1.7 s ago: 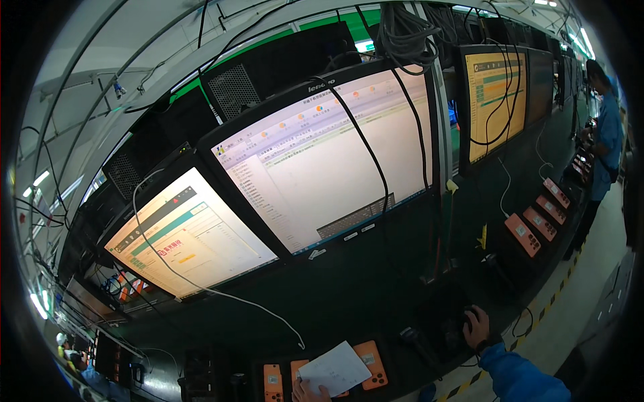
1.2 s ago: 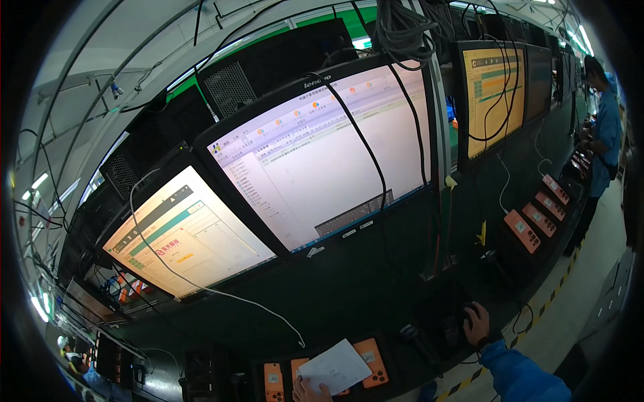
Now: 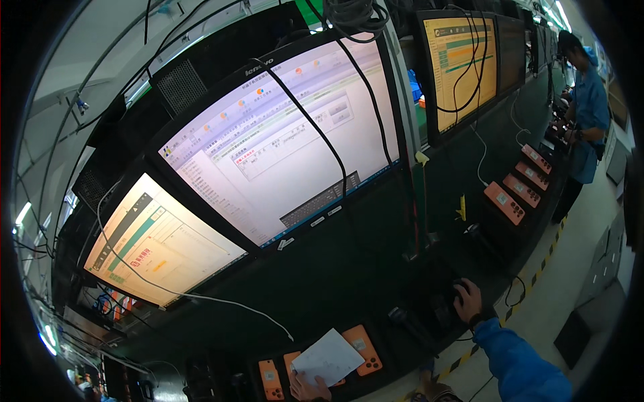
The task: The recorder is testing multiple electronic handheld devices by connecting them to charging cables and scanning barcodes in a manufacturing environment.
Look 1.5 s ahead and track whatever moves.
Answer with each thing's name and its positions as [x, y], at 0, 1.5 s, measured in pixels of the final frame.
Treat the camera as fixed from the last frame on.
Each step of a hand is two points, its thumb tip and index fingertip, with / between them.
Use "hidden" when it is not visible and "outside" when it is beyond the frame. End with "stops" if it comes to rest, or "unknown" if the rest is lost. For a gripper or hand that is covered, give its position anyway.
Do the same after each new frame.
right hand: [458, 299]/[458, 287] [412, 321]/[422, 309]

